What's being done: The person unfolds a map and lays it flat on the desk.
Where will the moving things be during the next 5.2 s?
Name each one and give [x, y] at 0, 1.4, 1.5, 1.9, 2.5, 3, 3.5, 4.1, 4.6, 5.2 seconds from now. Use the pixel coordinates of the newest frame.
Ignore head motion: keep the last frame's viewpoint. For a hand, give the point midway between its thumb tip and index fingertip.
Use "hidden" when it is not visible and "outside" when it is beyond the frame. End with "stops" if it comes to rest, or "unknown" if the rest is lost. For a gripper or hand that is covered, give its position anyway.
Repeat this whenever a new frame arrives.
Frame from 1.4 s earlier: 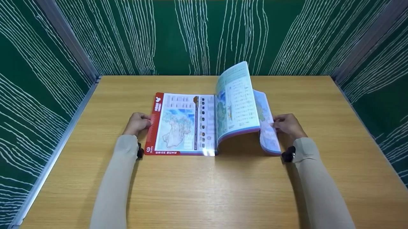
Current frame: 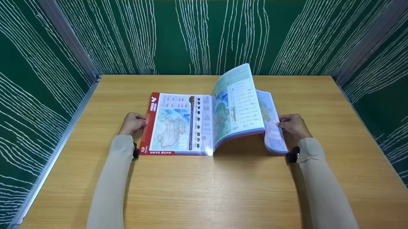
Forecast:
left hand: [155, 121] [151, 119] [151, 119] [150, 120] [149, 119] [148, 119] [147, 119] [146, 118] [144, 119] [142, 117]
right hand: [285, 121] [293, 121] [294, 121] [295, 121] [302, 122] [305, 121] [307, 121] [312, 122] [321, 124] [322, 124]

